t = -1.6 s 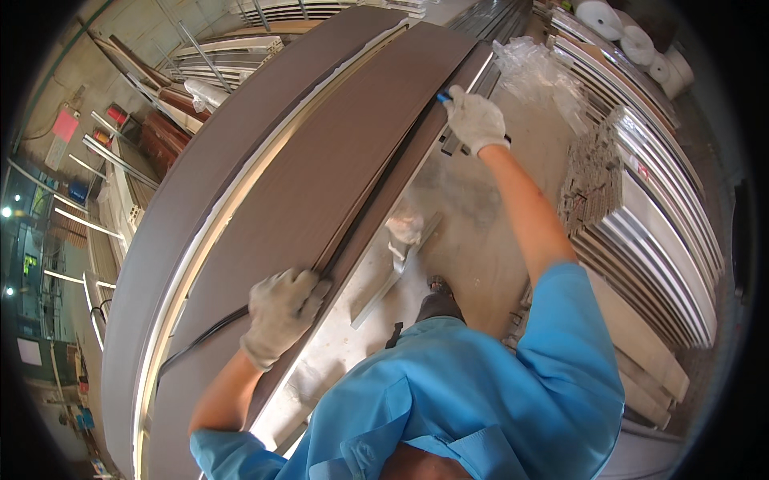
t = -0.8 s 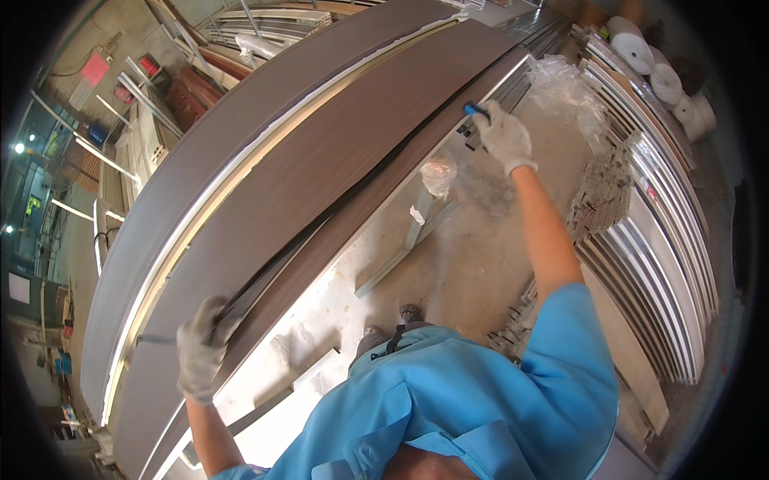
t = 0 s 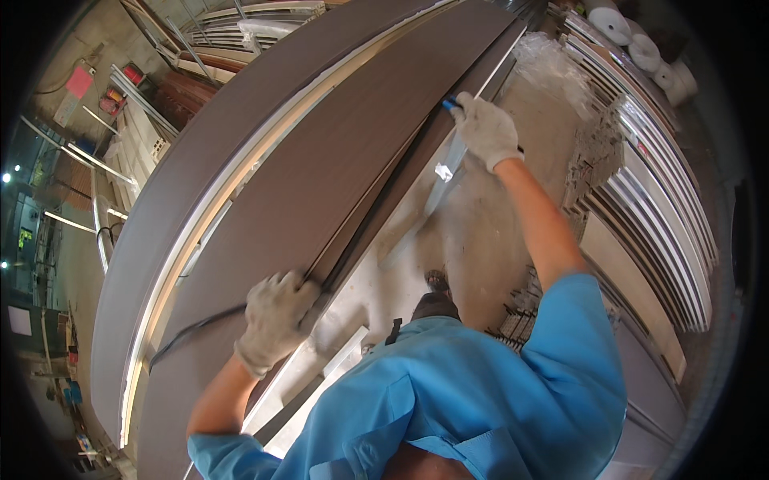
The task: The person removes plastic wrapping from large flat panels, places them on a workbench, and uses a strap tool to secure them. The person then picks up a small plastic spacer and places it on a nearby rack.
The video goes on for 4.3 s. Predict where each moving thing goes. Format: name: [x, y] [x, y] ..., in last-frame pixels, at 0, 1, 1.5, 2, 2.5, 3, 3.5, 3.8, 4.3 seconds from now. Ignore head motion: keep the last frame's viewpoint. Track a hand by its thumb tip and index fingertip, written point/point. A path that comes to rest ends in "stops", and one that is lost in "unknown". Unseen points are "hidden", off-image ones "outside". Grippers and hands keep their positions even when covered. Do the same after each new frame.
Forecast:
blue utility knife: [452, 106] [455, 123] [408, 160] [259, 367] [330, 346] [321, 281] [225, 432] [216, 456] [235, 457]
black rubber seal strip: [379, 198] [297, 291] [293, 306] [245, 384] [215, 409] [230, 394] [205, 453] [194, 465] [201, 446]
left hand: [320, 301]/[308, 300] [228, 425]/[223, 424] [233, 415]/[224, 417] [246, 406]/[240, 399] [176, 472]/[170, 468] [196, 472]/[194, 474] [210, 477]/[205, 473] [195, 474]/[190, 467] outside
right hand: [453, 111]/[463, 108] [458, 128]/[464, 120] [411, 164]/[424, 158] [269, 376]/[280, 366] [330, 358]/[341, 334] [321, 292]/[336, 272] [229, 440]/[236, 435] [219, 463]/[221, 454] [235, 463]/[238, 452]

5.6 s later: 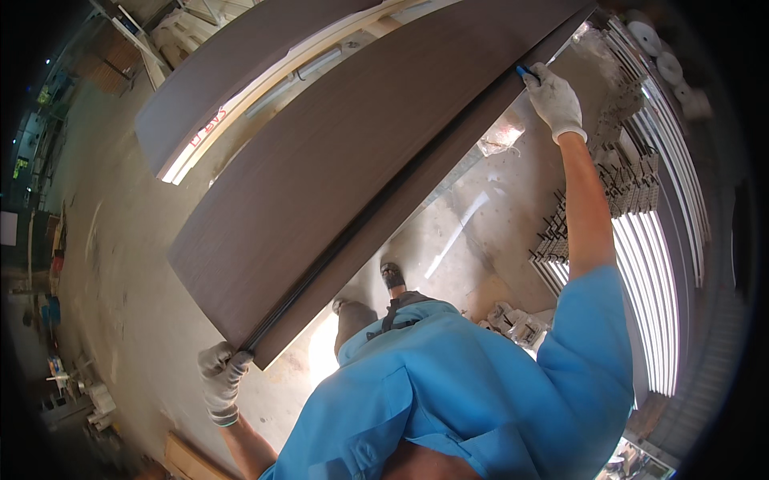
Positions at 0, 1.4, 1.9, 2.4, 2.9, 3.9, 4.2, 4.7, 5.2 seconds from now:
blue utility knife: [527, 74] [351, 299] [373, 264] [316, 305] [299, 342] [242, 364] [277, 355] [264, 346] [303, 352]
black rubber seal strip: [402, 174] [403, 180] [423, 165] [450, 175] [456, 171] [453, 149] [493, 155] [507, 129] [421, 90]
left hand: [249, 352]/[239, 368] [258, 341]/[253, 331] [261, 343]/[253, 335] [272, 345]/[268, 337] [266, 335]/[260, 325] [237, 363]/[250, 328] [246, 360]/[262, 337] [247, 350]/[266, 330] [243, 351]/[254, 326]
right hand: [527, 74]/[532, 71] [343, 314]/[359, 289] [364, 276]/[384, 257] [310, 316]/[333, 313] [292, 349]/[312, 337] [265, 388]/[294, 385] [275, 375]/[278, 356] [266, 371]/[276, 354] [299, 374]/[306, 359]

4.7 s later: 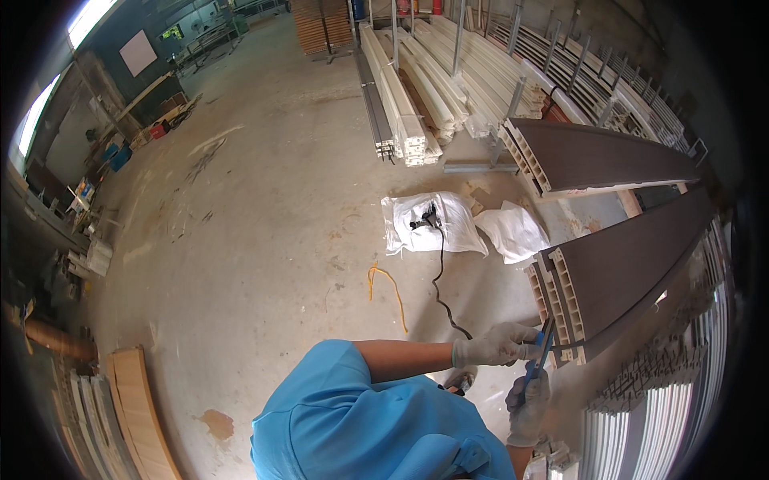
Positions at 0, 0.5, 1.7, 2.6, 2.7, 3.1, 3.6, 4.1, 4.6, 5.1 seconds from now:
blue utility knife: [536, 360] [548, 374] [556, 408] [698, 361] [705, 356] hidden [700, 319] [692, 363] [703, 371] [704, 366]
black rubber seal strip: [643, 294] [606, 243] stops
left hand: [537, 355]/[546, 347] [502, 360]/[519, 343] [499, 261]/[499, 257] unknown
right hand: [534, 380]/[528, 372] [527, 396]/[533, 387] [539, 418]/[524, 426] [688, 373]/[690, 360] [694, 373]/[694, 361] unknown

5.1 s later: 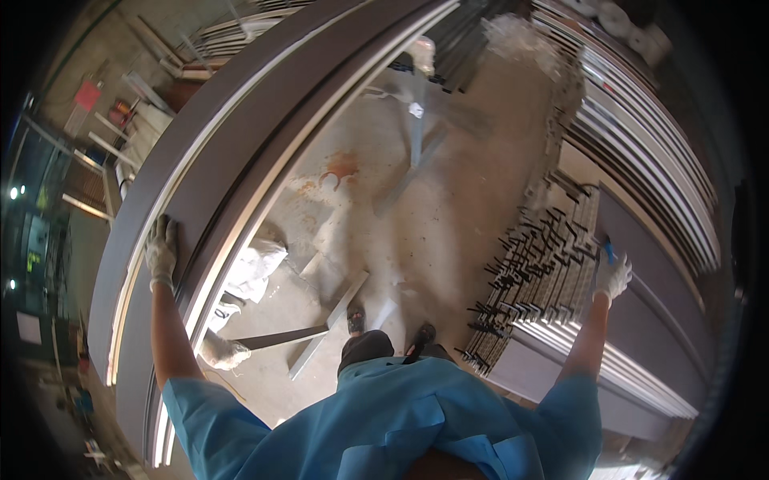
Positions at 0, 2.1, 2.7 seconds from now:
blue utility knife: [609, 252] [609, 267] [609, 267]
long brown grooved panel: [222, 180] [279, 187] [337, 163]
black rubber seal strip: [234, 192] [322, 183] hidden
left hand: [171, 225]/[162, 217] [185, 202]/[198, 215] [248, 304]/[226, 284]
right hand: [603, 251]/[620, 249] [300, 182]/[302, 173] [376, 164]/[355, 165]

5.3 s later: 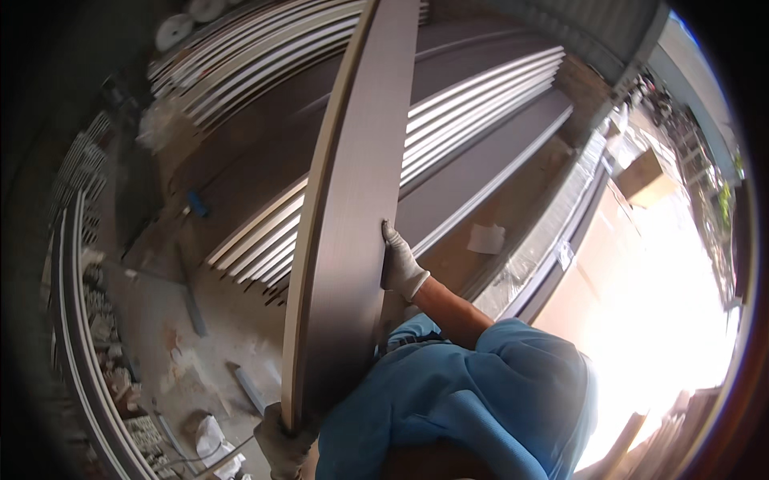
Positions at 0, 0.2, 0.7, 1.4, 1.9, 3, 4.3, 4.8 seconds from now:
long brown grooved panel: [354, 228] [391, 209] [448, 184] [497, 159] [502, 145] [479, 183] [451, 208] [439, 216]
black rubber seal strip: hidden hidden hidden hidden hidden [490, 220] [468, 247] [461, 253]
left hand: [318, 416]/[293, 410] [338, 386]/[309, 378] [351, 317]/[323, 302] [458, 181]/[421, 176] [472, 156]/[448, 155] [449, 180]/[427, 184] [393, 274]/[406, 277] [396, 268]/[413, 274]
right hand: [391, 222]/[357, 227] [428, 197]/[392, 206] [476, 189]/[438, 192] [533, 159]/[504, 175] [534, 149]/[518, 163] [510, 172]/[506, 191] [523, 174]/[514, 182] [509, 170]/[503, 185]

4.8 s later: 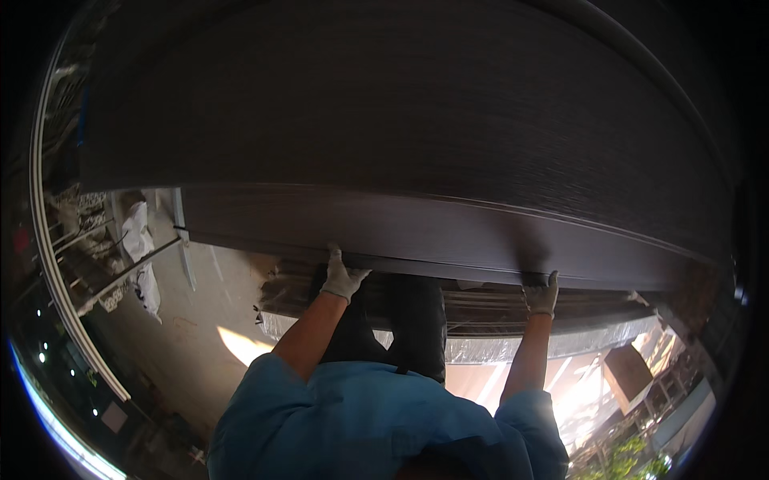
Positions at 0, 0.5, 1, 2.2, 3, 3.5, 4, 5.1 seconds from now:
long brown grooved panel: [427, 238] [395, 224] [460, 239] [269, 202] stops
black rubber seal strip: [427, 263] [394, 255] [452, 260] [259, 233] [259, 233] [259, 233] [259, 233] hidden
left hand: [329, 240]/[351, 249] [334, 235]/[346, 243] [318, 231]/[333, 237] [327, 264]/[331, 273] [263, 333]/[274, 334] [247, 315]/[256, 314] [169, 274]/[179, 273] [203, 246]/[203, 245]
right hand: [556, 269]/[536, 265] [549, 262]/[536, 260] [536, 266]/[528, 276] [505, 242]/[508, 238] [239, 206]/[244, 184] [109, 194]/[101, 179] [92, 174]/[106, 142] [113, 140]/[112, 136]

